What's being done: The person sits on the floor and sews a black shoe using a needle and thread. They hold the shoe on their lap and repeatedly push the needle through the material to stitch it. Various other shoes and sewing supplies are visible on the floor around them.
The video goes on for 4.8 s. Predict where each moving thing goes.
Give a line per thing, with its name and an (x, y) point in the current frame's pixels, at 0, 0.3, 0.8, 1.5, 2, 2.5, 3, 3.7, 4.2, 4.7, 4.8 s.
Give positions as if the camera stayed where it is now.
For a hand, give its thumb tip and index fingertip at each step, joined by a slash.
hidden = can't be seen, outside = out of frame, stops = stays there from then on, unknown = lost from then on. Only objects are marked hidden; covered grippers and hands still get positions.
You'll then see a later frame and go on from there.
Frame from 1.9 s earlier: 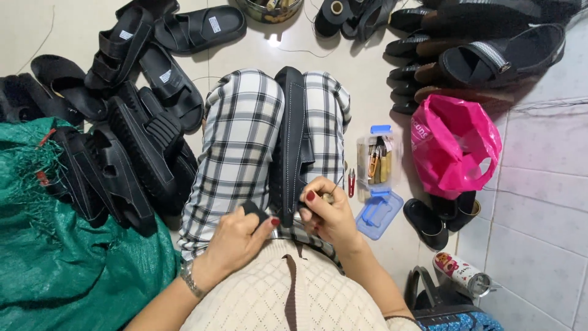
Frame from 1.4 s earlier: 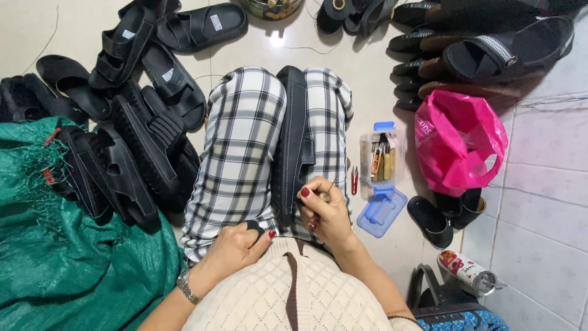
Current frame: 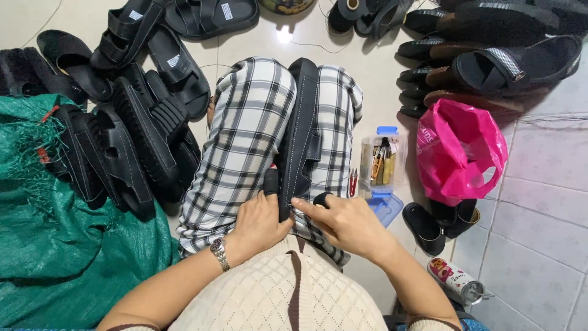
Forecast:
left hand: (289, 217)/(274, 207) (286, 219)/(274, 205) (284, 219)/(272, 205) (282, 220)/(272, 202) (285, 218)/(273, 203) (283, 218)/(273, 201) (283, 230)/(262, 201) (285, 230)/(284, 162) (294, 227)/(288, 167) stops
right hand: (315, 216)/(293, 203) (314, 213)/(293, 204) (312, 220)/(290, 204) (314, 212)/(292, 206) (310, 218)/(292, 206) (313, 214)/(293, 204) (326, 212)/(305, 196) stops

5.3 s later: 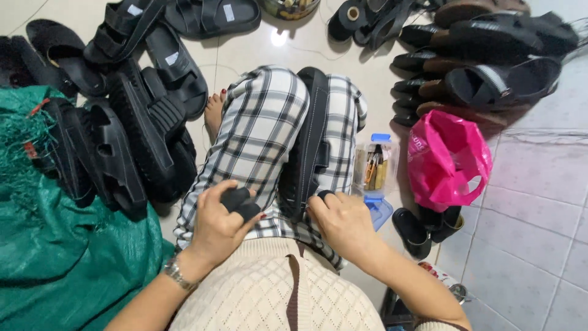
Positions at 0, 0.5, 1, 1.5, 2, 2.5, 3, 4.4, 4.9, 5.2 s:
wooden-handled sewing awl: (317, 207) (310, 208) (307, 203) (361, 231) (331, 212) (317, 216) (330, 216) (492, 216) (351, 199) (348, 180)
left hand: (263, 212)/(254, 210) (268, 237)/(278, 222) (277, 216)/(279, 209) (282, 222)/(268, 207) (285, 220)/(255, 165) (296, 219)/(280, 171) (299, 228)/(280, 181) (108, 171)/(76, 159) (265, 228)/(282, 228) (279, 222)/(251, 231)
right hand: (312, 204)/(318, 207) (311, 213)/(312, 207) (307, 209)/(303, 198) (370, 248)/(344, 212) (314, 217)/(319, 195) (306, 214)/(303, 210) (323, 230)/(323, 229) (474, 198)/(495, 178) (333, 210)/(331, 210) (335, 169)/(328, 178)

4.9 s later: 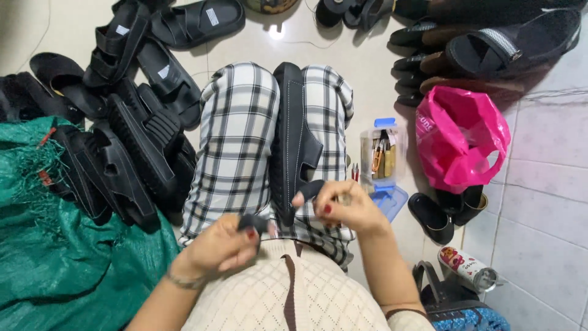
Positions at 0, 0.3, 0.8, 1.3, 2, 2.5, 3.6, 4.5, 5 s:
wooden-handled sewing awl: (341, 199) (339, 179) (383, 157) (314, 206) (315, 205) (310, 206) (297, 203) (334, 215) (320, 222)
left hand: (255, 233)/(273, 232) (275, 225)/(249, 236) (200, 228)/(205, 233) (278, 226)/(273, 155) (287, 227)/(280, 162) (286, 224)/(281, 164) (260, 210)/(262, 202) (289, 216)/(266, 207) (293, 224)/(269, 220)
right hand: (323, 211)/(322, 212) (324, 169)/(319, 179) (370, 157)/(385, 132) (319, 215)/(298, 196) (321, 212)/(294, 197) (310, 208)/(293, 199) (298, 210)/(292, 199) (312, 218)/(308, 210) (321, 226)/(318, 211)

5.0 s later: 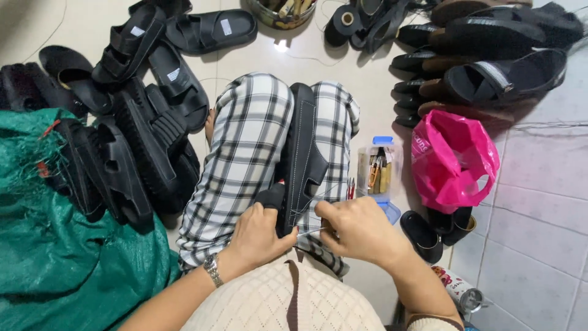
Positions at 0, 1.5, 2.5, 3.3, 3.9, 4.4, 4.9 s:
wooden-handled sewing awl: (325, 228) (349, 193) (318, 205) (313, 206) (311, 203) (305, 206) (330, 228)
left hand: (297, 229)/(273, 224) (282, 231)/(253, 244) (284, 232)/(287, 166) (289, 230)/(287, 168) (276, 215)/(266, 195) (270, 214)/(268, 202) (288, 223)/(267, 230)
right hand: (326, 231)/(324, 217) (327, 184)/(328, 190) (322, 215)/(303, 195) (314, 209)/(297, 200) (310, 206)/(307, 199) (303, 213)/(301, 205) (338, 242)/(314, 208)

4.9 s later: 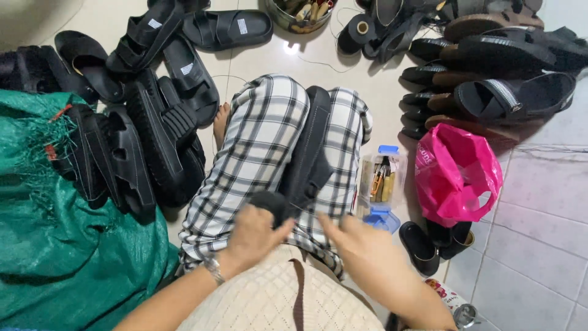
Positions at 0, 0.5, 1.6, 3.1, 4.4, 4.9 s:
black slide sandal with white stitching: (308, 156) (307, 157) (308, 154) (308, 154) (302, 142) (305, 153)
wooden-handled sewing awl: (338, 233) (340, 217) (439, 216) (416, 198) (330, 178) (326, 188)
left hand: (293, 224)/(271, 229) (294, 231)/(271, 214) (153, 175)/(146, 163) (109, 198)/(91, 198) (279, 207)/(271, 161) (293, 214)/(310, 187)
right hand: (345, 247)/(323, 211) (315, 233)/(318, 230) (428, 203)/(434, 184) (409, 192)/(419, 179) (312, 170)/(323, 154) (310, 189)/(310, 162)

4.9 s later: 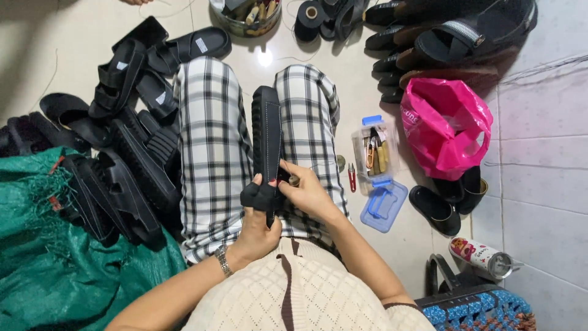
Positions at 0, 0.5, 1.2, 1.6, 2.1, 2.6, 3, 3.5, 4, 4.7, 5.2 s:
black slide sandal with white stitching: (267, 154) (270, 172) (270, 170) (269, 171) (270, 171) (267, 163) (266, 167) (268, 173) (268, 173) (268, 173) (275, 167)
wooden-handled sewing awl: (294, 181) (326, 210) (295, 210) (294, 212) (296, 213) (292, 211) (286, 212) (284, 221) (286, 219) (311, 217) (314, 224)
left hand: (274, 214)/(275, 184) (250, 251)/(247, 237) (266, 242)/(261, 177) (268, 242)/(262, 178) (271, 240)/(263, 176) (269, 236)/(261, 178) (267, 238)/(260, 177) (244, 253)/(251, 226) (268, 241)/(262, 229) (262, 237)/(251, 210) (294, 237)/(272, 195)
right hand: (278, 186)/(272, 161) (316, 225)/(307, 217) (299, 216)/(278, 206) (299, 218)/(279, 210) (301, 218)/(280, 209) (293, 216)/(277, 209) (279, 216)/(270, 210) (287, 226)/(292, 221) (288, 223)/(280, 214) (289, 238)/(289, 211) (321, 223)/(324, 222)

